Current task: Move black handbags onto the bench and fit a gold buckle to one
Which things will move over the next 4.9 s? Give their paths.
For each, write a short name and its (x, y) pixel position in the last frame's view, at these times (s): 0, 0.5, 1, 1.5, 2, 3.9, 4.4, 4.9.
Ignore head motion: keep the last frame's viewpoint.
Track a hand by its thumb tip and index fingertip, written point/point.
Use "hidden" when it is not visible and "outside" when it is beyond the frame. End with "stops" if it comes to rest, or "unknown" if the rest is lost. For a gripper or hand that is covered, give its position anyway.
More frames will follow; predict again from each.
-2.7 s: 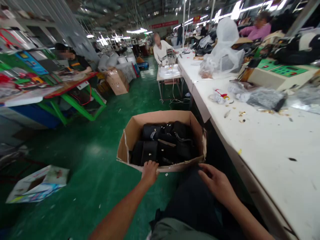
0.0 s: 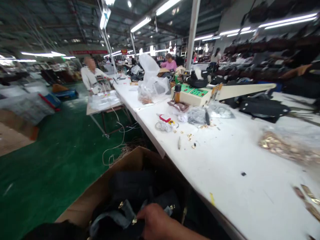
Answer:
first bunch of black handbags: (118, 223) (125, 183) (245, 133) (208, 139) stops
second bunch of black handbags: hidden hidden hidden outside outside hidden (136, 139) (211, 117)
right hand: (140, 236)/(137, 231) (240, 153)/(227, 148) unknown

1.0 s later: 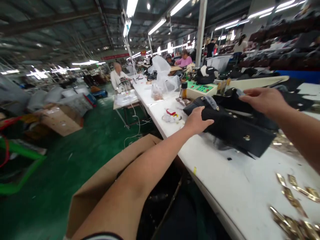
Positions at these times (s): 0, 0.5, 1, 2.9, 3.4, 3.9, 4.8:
first bunch of black handbags: (235, 123) (204, 129) stops
second bunch of black handbags: hidden (144, 206) (143, 203) hidden (138, 118) (207, 110) (191, 113)
left hand: (211, 121)/(202, 107) (130, 205)/(128, 205) (121, 210)/(111, 221) unknown

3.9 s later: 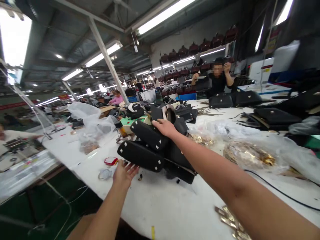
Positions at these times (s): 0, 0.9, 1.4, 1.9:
second bunch of black handbags: (147, 143) (135, 153) stops
left hand: (120, 159)/(129, 159) (143, 209)/(140, 200) outside unknown
right hand: (152, 120)/(156, 121) (146, 204)/(146, 189) outside/(144, 234) outside/(144, 231)

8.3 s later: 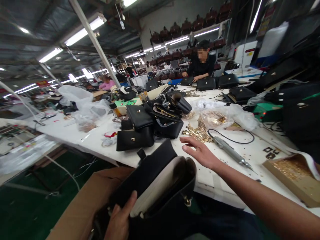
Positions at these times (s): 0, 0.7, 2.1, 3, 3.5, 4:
black handbag with open flap: hidden (203, 221) (212, 200) (205, 197) stops
right hand: (184, 148)/(180, 139) (219, 188)/(213, 189) (222, 176)/(219, 171) (236, 187)/(235, 190) (202, 140)/(202, 136) (202, 135)/(201, 133)

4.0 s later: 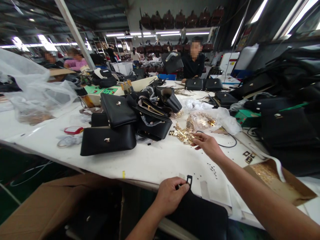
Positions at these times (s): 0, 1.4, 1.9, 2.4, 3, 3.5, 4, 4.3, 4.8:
black handbag with open flap: (198, 217) outside (205, 238) (199, 231) (197, 231) (200, 228) (203, 226) (201, 225) (201, 220)
small gold buckle: (193, 139) (212, 220) (201, 190) (196, 179) (192, 178) (192, 174) (192, 170) (191, 169) (193, 167)
left hand: (188, 185)/(187, 192) (199, 226)/(210, 224) (196, 191)/(197, 190) (193, 181)/(195, 180) (190, 179)/(193, 178) (191, 172)/(192, 172) (191, 169)/(191, 169) (191, 168)/(192, 169) (193, 166)/(193, 167)
right hand: (193, 139)/(192, 137) (221, 224)/(221, 224) (205, 192)/(199, 184) (200, 185)/(194, 176) (194, 178)/(191, 175) (195, 172)/(191, 175) (196, 170)/(191, 171) stops

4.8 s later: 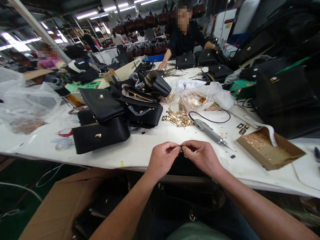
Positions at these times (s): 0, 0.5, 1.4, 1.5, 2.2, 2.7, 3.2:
black handbag with open flap: (189, 193) (191, 190) (197, 194) (196, 195) stops

